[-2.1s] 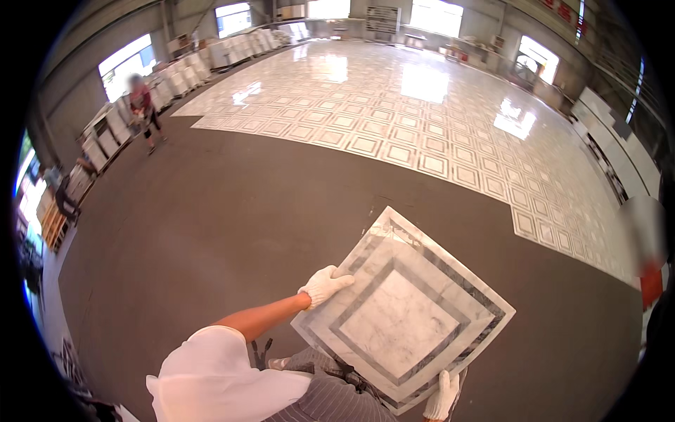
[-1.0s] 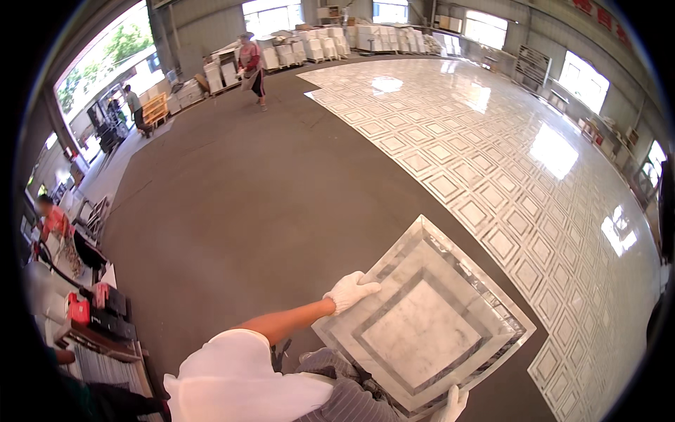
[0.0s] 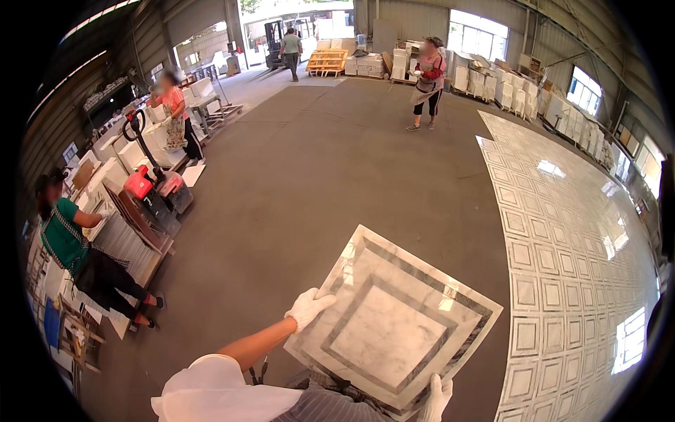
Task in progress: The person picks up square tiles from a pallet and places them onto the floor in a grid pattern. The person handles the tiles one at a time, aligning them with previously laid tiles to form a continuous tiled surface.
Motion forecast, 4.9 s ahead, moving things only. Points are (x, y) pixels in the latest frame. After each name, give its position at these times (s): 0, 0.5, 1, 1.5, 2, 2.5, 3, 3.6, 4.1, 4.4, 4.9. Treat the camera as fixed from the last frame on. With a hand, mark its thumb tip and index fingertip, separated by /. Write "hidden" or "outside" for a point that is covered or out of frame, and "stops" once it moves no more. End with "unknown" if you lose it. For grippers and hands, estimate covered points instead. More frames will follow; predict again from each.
white marble tile with grey square borders: (388, 329) (431, 254) (462, 175) (479, 137) (485, 119) (485, 104) (482, 94) (480, 84) (490, 82) (494, 89) (491, 105)
left hand: (335, 299)/(328, 301) (374, 244)/(368, 250) (423, 160)/(418, 165) (450, 123)/(446, 126) (462, 106)/(459, 109) (465, 94)/(463, 96) (467, 88)/(465, 90) (466, 75)/(465, 76) (480, 73)/(478, 74) (488, 80)/(486, 82) (490, 99)/(487, 100)
right hand: (435, 371)/(436, 367) (479, 275)/(479, 278) (497, 197)/(497, 201) (506, 153)/(506, 158) (506, 131)/(507, 135) (504, 114)/(504, 117) (498, 102)/(498, 105) (493, 92)/(493, 95) (502, 91)/(499, 92) (501, 98)/(499, 100) (492, 108)/(489, 110)

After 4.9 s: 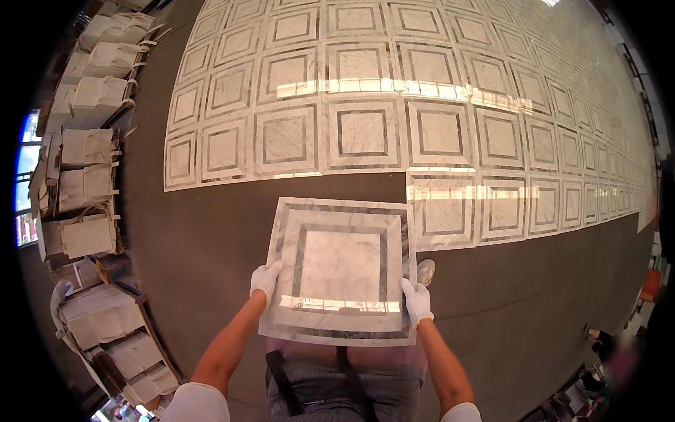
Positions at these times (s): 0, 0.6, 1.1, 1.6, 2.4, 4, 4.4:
white marble tile with grey square borders: (341, 268) (373, 210) (374, 196) (377, 194) (374, 196) (407, 230) (407, 230)
left hand: (279, 263)/(279, 268) (318, 227)/(314, 233) (325, 211)/(323, 216) (325, 211)/(322, 217) (328, 214)/(319, 223) (336, 320)/(332, 311) (410, 238)/(406, 222)
right hand: (403, 280)/(406, 284) (405, 232)/(409, 237) (406, 218)/(409, 222) (409, 221)/(417, 227) (401, 232)/(408, 238) (476, 376)/(473, 377) (369, 362)/(365, 358)

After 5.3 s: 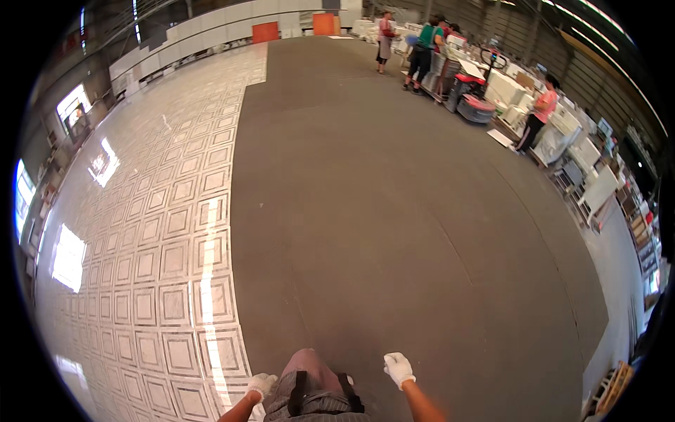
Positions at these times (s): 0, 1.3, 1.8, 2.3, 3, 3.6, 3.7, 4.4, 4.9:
left hand: (272, 378)/(270, 383) (305, 177)/(301, 183) (381, 109)/(379, 114) (397, 106)/(395, 110) (441, 78)/(439, 79) (458, 86)/(457, 87) (460, 87)/(458, 88) (495, 91)/(493, 93) (496, 92)/(493, 94)
right hand: (384, 358)/(384, 360) (414, 148)/(412, 151) (415, 182)/(417, 185) (450, 123)/(448, 125) (455, 114)/(452, 117) (497, 99)/(496, 101) (499, 94)/(499, 95) (505, 119)/(503, 121) (529, 113)/(528, 115)

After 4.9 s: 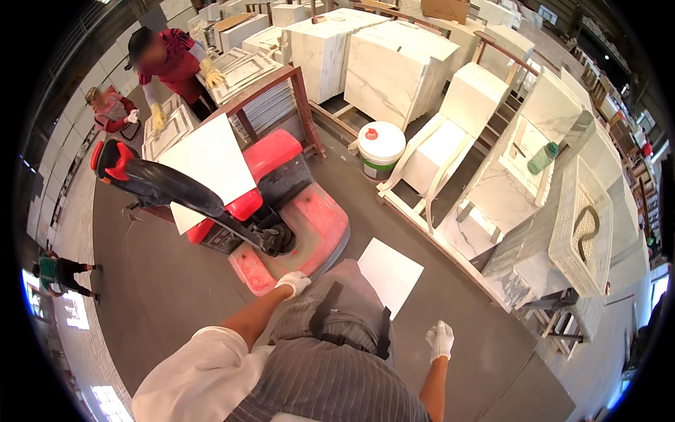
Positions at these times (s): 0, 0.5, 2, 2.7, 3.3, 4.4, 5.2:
white marble tile with grey square borders: (246, 74) (246, 74) (246, 74) (256, 73) (254, 67) (246, 32) (232, 28)
left hand: (310, 281)/(305, 282) (345, 229)/(337, 233) (258, 102)/(253, 109) (238, 116)/(225, 128) (232, 108)/(233, 121) (208, 54)/(212, 61) (227, 36)/(216, 30)
right hand: (440, 322)/(438, 322) (432, 268)/(430, 273) (346, 66)/(343, 69) (307, 79)/(311, 80) (301, 65)/(304, 73) (276, 9)/(275, 22) (264, 4)/(267, 21)

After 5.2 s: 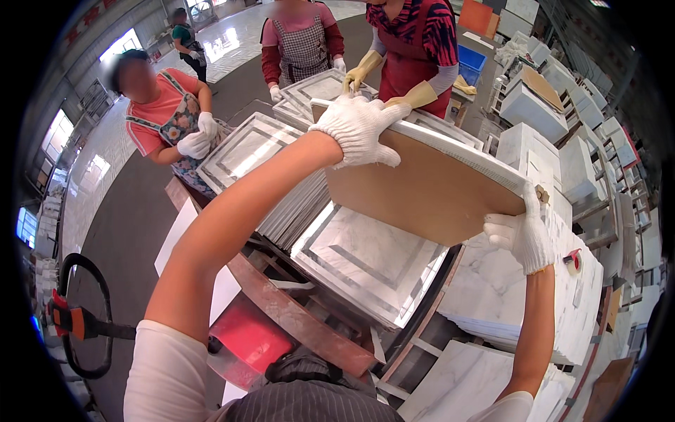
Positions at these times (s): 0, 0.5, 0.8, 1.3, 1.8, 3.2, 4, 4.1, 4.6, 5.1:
white marble tile with grey square borders: (432, 142) (435, 146) (421, 152) (424, 187) (459, 167) (396, 195) (411, 199) (389, 203) (373, 280) (343, 309)
white and brown cardboard sheet: (422, 195) (430, 198) (434, 204) (358, 234) (272, 378) (208, 415) stops
left hand: (390, 156)/(402, 107) (395, 162)/(409, 113) (398, 179)/(410, 140) (240, 286)/(241, 280) outside (343, 199)/(338, 155) (341, 166)/(327, 135) (293, 146)/(277, 126) (321, 249)/(329, 250) (300, 292)/(307, 288)
right hand: (532, 182)/(497, 203) (508, 190)/(499, 163) (475, 183)/(474, 169) (495, 174)/(493, 165) (521, 154)/(519, 148) (476, 188)/(483, 174) (507, 222)/(481, 220) (502, 227)/(481, 227) (451, 298)/(443, 294) (439, 313)/(443, 304)

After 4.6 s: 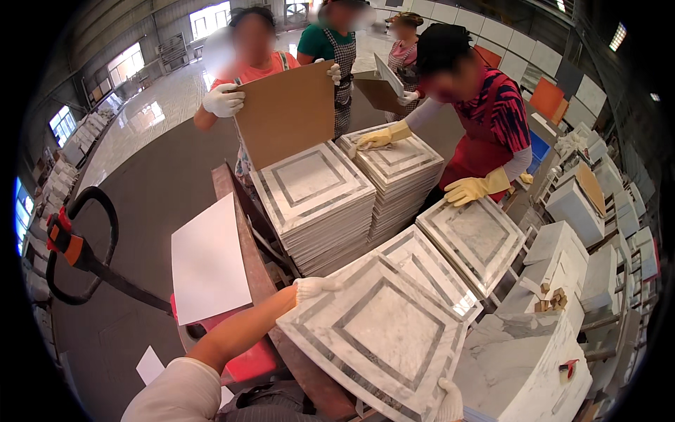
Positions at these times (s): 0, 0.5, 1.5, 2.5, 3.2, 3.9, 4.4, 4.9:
white marble tile with grey square borders: (382, 335) (357, 350) (190, 405) outside hidden (97, 379) (76, 291) (99, 226)
left hand: (340, 286)/(347, 289) (307, 320)/(314, 318) outside/(182, 415) unknown
right hand: (443, 373)/(436, 367) (427, 384)/(433, 376) (217, 421)/(220, 408) outside outside (95, 356)/(103, 357) (84, 273)/(93, 275) (112, 224)/(116, 226)

